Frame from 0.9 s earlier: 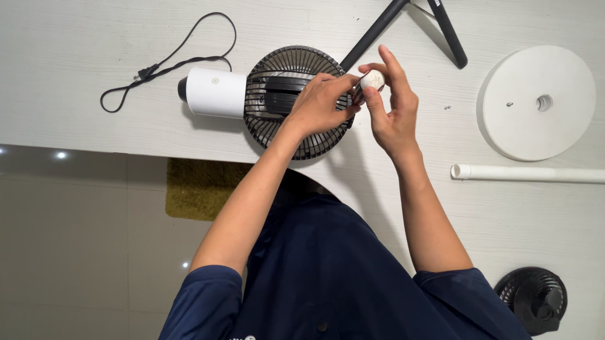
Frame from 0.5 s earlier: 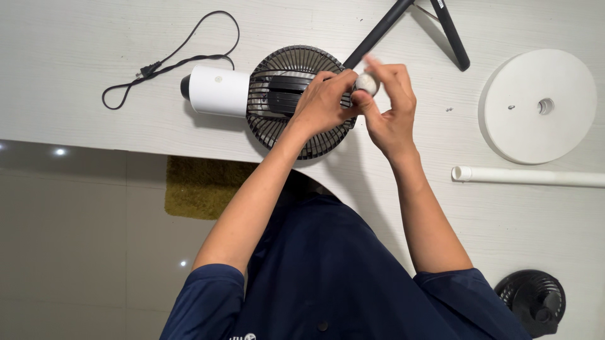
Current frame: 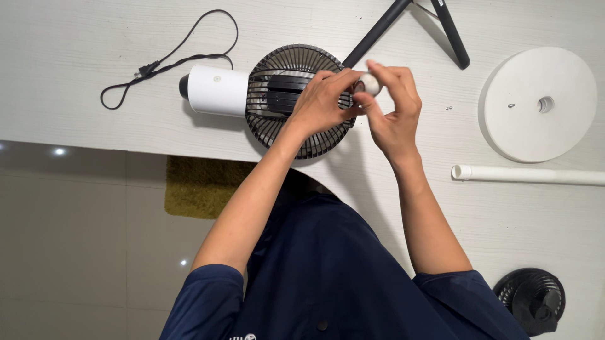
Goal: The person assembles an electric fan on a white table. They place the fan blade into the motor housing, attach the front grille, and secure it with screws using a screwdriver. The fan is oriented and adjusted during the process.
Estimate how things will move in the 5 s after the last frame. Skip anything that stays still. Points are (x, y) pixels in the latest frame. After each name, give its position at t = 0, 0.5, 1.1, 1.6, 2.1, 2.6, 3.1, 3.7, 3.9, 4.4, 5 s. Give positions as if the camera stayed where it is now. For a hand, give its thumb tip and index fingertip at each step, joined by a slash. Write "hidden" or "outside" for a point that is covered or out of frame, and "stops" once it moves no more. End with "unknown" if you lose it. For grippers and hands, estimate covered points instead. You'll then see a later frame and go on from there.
screwdriver with white, black and red handle: (363, 88) (370, 88) (368, 91) (368, 88) (367, 87) (369, 93) (367, 92) (364, 94) (366, 91) (360, 101) (366, 108)
left hand: (364, 114)/(365, 77) (362, 111)/(366, 88) (367, 117)/(367, 83) (362, 115)/(356, 96) (363, 112)/(358, 94) (362, 107)/(367, 77) (361, 108)/(367, 75) (366, 103)/(372, 73) (368, 101)/(372, 84) (367, 107)/(357, 89) (376, 95)/(372, 78)
right hand: (354, 93)/(369, 66) (365, 87)/(378, 65) (360, 102)/(376, 72) (361, 96)/(373, 69) (368, 91)/(377, 65) (377, 95)/(378, 67) (377, 96)/(374, 75) (369, 88)/(377, 74) (380, 83)/(381, 68) (375, 91)/(370, 76) (376, 101)/(368, 89)

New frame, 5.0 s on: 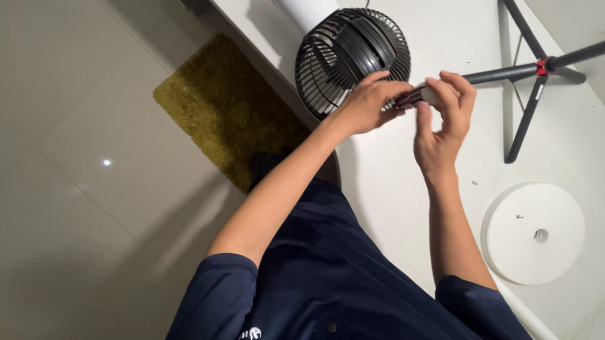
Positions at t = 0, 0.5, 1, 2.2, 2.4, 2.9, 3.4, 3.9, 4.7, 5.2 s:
screwdriver with white, black and red handle: (411, 98) (416, 102) (413, 114) (417, 107) (415, 111) (420, 106) (423, 106) stops
left hand: (403, 110)/(413, 94) (404, 116)/(410, 91) (395, 134)/(409, 107) (403, 129)/(420, 100) (404, 132)/(415, 97) (403, 123)/(415, 105) (412, 134)/(416, 102) (409, 136)/(415, 104) (416, 128)/(414, 106) (416, 129)/(414, 107)
right hand: (421, 100)/(429, 80) (409, 104)/(430, 78) (407, 118)/(431, 93) (414, 113)/(439, 88) (406, 114)/(441, 85) (420, 110)/(441, 89) (421, 107)/(447, 80) (421, 108)/(449, 83) (420, 109)/(446, 90) (422, 109)/(449, 88)

